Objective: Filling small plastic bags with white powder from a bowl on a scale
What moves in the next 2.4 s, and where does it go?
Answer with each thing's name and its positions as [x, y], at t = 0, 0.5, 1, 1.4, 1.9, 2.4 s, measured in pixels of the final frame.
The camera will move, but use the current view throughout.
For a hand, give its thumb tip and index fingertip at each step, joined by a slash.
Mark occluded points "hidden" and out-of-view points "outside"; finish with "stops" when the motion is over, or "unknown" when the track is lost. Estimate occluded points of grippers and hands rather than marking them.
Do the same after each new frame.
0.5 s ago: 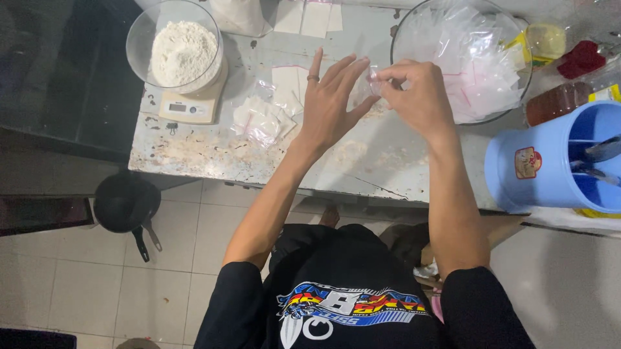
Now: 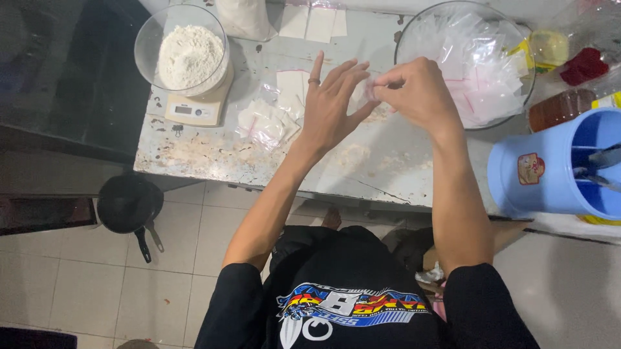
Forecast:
small plastic bag of white powder: [363, 91] [311, 80] [152, 23] [85, 14] [94, 3] [99, 3]
left hand: [379, 95]/[368, 78] [306, 85]/[304, 71] [161, 58]/[214, 45] [24, 4]/outside outside outside
right hand: [370, 91]/[368, 93] [321, 78]/[329, 73] [163, 8]/[183, 26] [103, 25]/[102, 18] [131, 4]/[131, 1] [139, 20]/[139, 20]

